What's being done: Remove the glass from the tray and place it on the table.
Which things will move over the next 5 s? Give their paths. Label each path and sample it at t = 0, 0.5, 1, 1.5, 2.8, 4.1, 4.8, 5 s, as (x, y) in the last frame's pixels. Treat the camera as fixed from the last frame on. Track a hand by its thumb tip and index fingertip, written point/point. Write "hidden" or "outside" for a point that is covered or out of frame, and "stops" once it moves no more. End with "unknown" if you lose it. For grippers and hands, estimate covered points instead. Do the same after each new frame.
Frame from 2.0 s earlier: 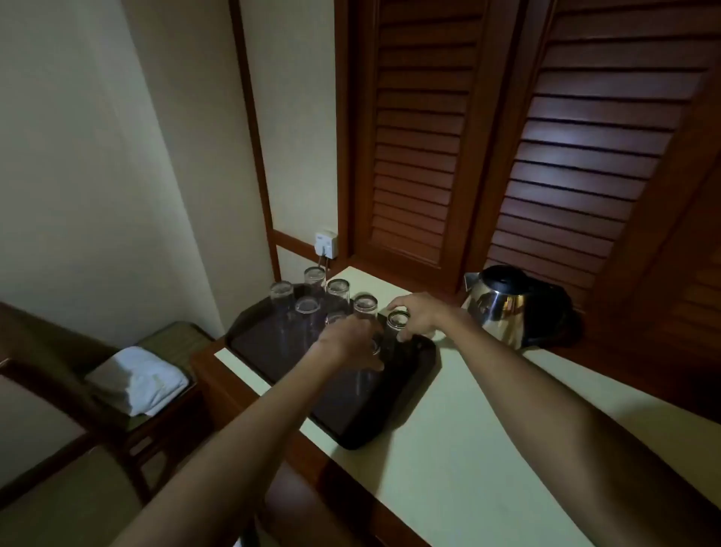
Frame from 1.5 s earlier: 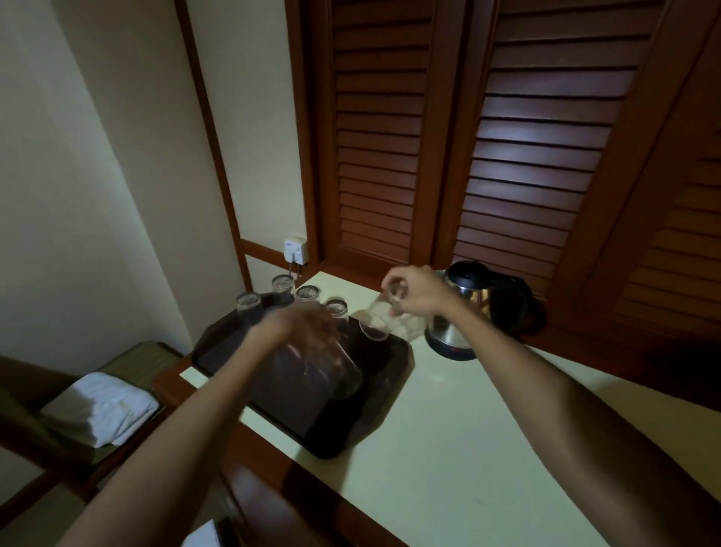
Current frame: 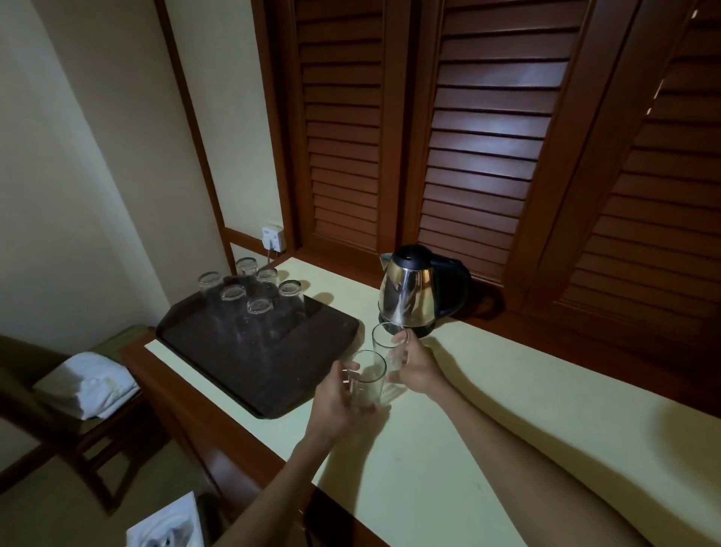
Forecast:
clear drinking glass: (263, 320) (263, 320) (266, 318) (269, 305) (419, 398) (418, 413) stops
clear drinking glass: (292, 301) (292, 301) (291, 299) (301, 275) (437, 359) hidden hidden hidden
clear drinking glass: (235, 307) (235, 307) (235, 307) (235, 307) (235, 307) (238, 305) (242, 307) (247, 287)
clear drinking glass: (268, 284) (268, 284) (268, 284) (268, 284) (268, 284) (272, 285) (274, 283) (291, 261)
left hand: (384, 411)/(355, 376) (262, 307)/(268, 291) (277, 315)/(275, 294) (261, 294)/(263, 284) (447, 437)/(416, 406) (239, 294)/(241, 290) (240, 298)/(229, 287) (240, 275)/(226, 275)
right hand: (385, 384)/(397, 349) (342, 291)/(326, 278) (291, 307)/(280, 285) (304, 278)/(302, 258) (433, 395)/(431, 357) (282, 288)/(272, 271) (273, 283)/(265, 266) (294, 265)/(293, 242)

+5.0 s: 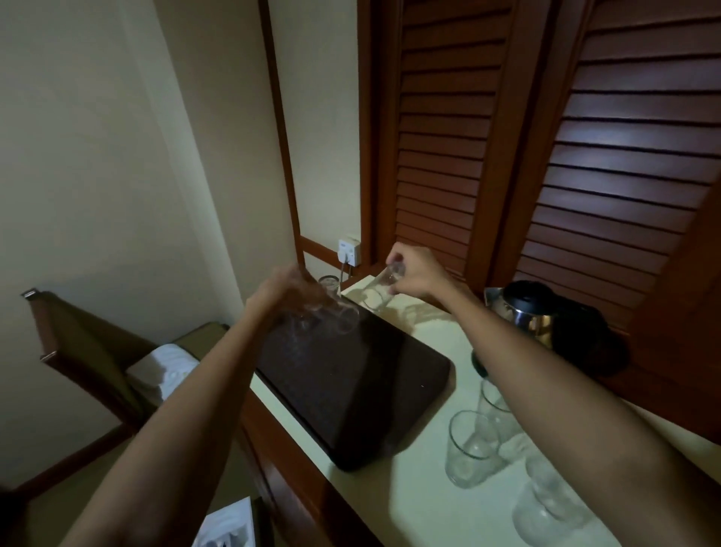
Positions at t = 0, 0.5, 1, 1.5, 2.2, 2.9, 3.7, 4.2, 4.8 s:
clear drinking glass: (335, 312) (529, 319) outside outside stops
clear drinking glass: (382, 288) (610, 285) (673, 426) (641, 480) (649, 494) stops
clear drinking glass: (295, 308) (295, 308) (295, 308) (295, 308) (295, 308) (295, 308) (313, 301) (394, 306) outside
clear drinking glass: (328, 288) (328, 288) (328, 288) (328, 288) (328, 288) (328, 288) (353, 281) (534, 270) outside
left hand: (331, 302)/(316, 300) (538, 358)/(526, 339) outside/(711, 511) outside (540, 460)/(529, 427) (302, 295)/(291, 275) (306, 287)/(302, 279) (388, 334)/(395, 325) outside
right hand: (388, 295)/(389, 269) (654, 302)/(625, 300) (690, 490)/(692, 438) (647, 537)/(661, 487) (638, 402)/(607, 361) (338, 284)/(323, 262) (350, 282)/(356, 263) (568, 286)/(559, 285) outside

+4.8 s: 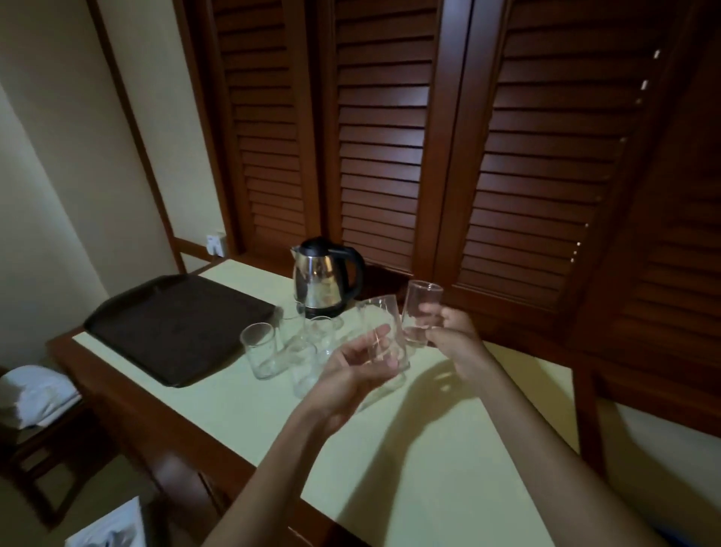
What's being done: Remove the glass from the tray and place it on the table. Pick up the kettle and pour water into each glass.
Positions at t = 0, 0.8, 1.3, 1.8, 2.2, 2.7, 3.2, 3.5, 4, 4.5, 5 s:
clear drinking glass: (383, 333) (410, 405) (406, 392) stops
clear drinking glass: (420, 312) (418, 362) stops
steel electric kettle with black handle: (320, 276) (320, 276) (320, 276) (320, 276) (320, 276) (318, 282) (319, 269) (335, 259) (348, 276) (345, 288) (345, 288)
left hand: (398, 371)/(395, 333) (426, 430)/(409, 402) (366, 411)/(384, 369) (296, 245)/(312, 240) (325, 236)/(328, 234) (323, 234)/(323, 245) (323, 219)/(322, 232) (335, 207)/(341, 218) (334, 232)/(344, 237) (329, 252)/(333, 256) (325, 260)/(319, 261)
right hand: (402, 337)/(417, 312) (413, 391)/(418, 364) (452, 381)/(449, 337) (354, 247)/(358, 256) (347, 235)/(345, 252) (337, 246)/(339, 259) (338, 230)/(338, 240) (350, 210)/(360, 229) (354, 223)/(368, 244) (343, 239)/(356, 252) (338, 246)/(352, 254)

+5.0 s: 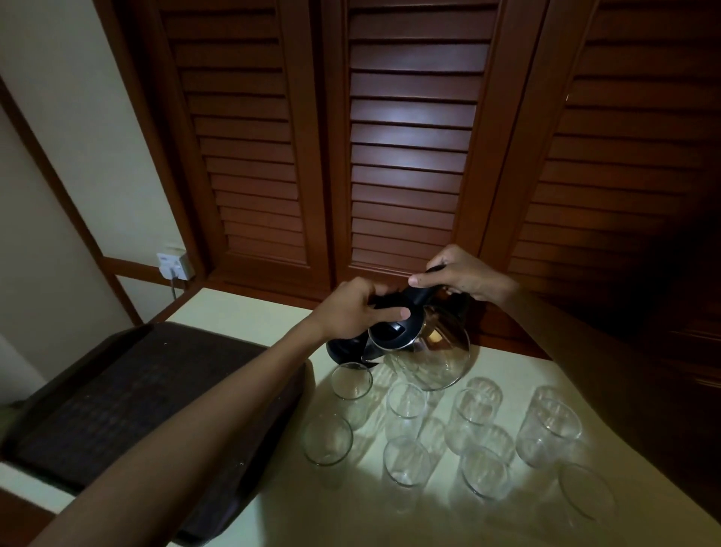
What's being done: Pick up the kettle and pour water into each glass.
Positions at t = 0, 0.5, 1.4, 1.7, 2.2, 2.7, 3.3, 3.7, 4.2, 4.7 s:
steel electric kettle with black handle: (422, 337) (420, 335) (418, 335) (420, 336) (422, 340) (438, 342) (461, 345) (458, 341) stops
left hand: (409, 310)/(404, 315) (401, 313)/(390, 311) (391, 314)/(394, 292) (393, 315)/(396, 294) (403, 313)/(404, 301) (437, 301)/(434, 295) (462, 315)/(449, 316) (457, 317)/(449, 299) (453, 323)/(439, 301) (451, 324)/(430, 297)
right hand: (407, 281)/(434, 292) (396, 281)/(435, 284) (388, 283)/(424, 287) (390, 285)/(426, 288) (401, 285)/(433, 293) (439, 276)/(453, 292) (452, 286)/(483, 292) (442, 286)/(478, 287) (435, 289)/(467, 290) (431, 290)/(464, 289)

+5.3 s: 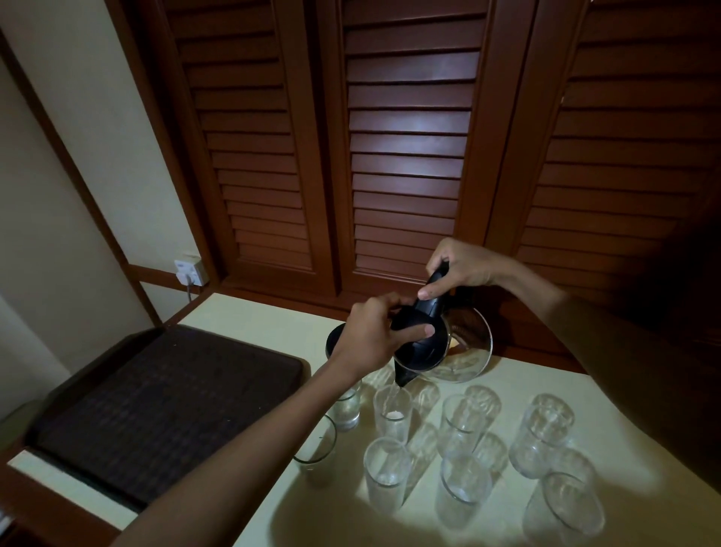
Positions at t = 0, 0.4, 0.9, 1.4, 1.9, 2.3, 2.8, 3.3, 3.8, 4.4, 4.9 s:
steel electric kettle with black handle: (444, 339) (445, 339) (444, 339) (461, 346) (503, 345) (513, 350) (516, 350) stops
left hand: (433, 328)/(414, 300) (433, 328)/(414, 301) (433, 326)/(418, 304) (460, 318)/(454, 303) (505, 317)/(491, 303) (515, 329)/(495, 307) (517, 338)/(491, 311) (513, 336)/(486, 310) (511, 339)/(490, 313) (510, 339)/(487, 310) (518, 335)/(499, 313)
right hand: (415, 297)/(451, 290) (415, 295)/(449, 291) (416, 294)/(451, 289) (448, 289)/(483, 294) (490, 287)/(526, 290) (494, 296)/(529, 296) (489, 304)/(525, 298) (487, 303)/(522, 296) (485, 303)/(521, 298) (485, 304)/(519, 300) (496, 303)/(533, 299)

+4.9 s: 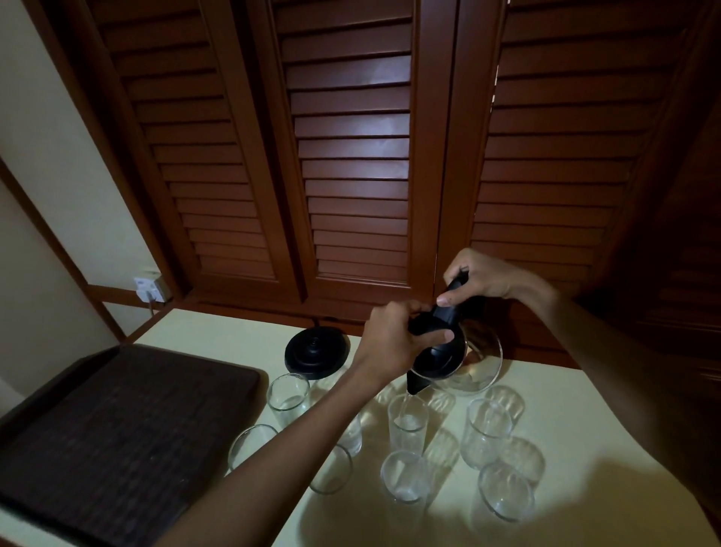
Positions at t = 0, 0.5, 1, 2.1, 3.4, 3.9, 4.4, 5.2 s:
steel electric kettle with black handle: (455, 348) (484, 346) (537, 360) (551, 365) (557, 365) (577, 383) (600, 419) (661, 511)
left hand: (451, 331)/(435, 311) (489, 317)/(473, 295) (539, 334)/(521, 309) (546, 344)/(521, 312) (544, 349)/(522, 316) (559, 362)/(545, 324) (588, 370)/(578, 339) (621, 443)/(607, 395)
right hand: (433, 301)/(468, 295) (474, 286)/(505, 292) (521, 298)/(560, 302) (522, 308)/(557, 310) (523, 309)/(560, 310) (549, 319)/(580, 331) (592, 333)/(632, 356) (629, 394)/(688, 422)

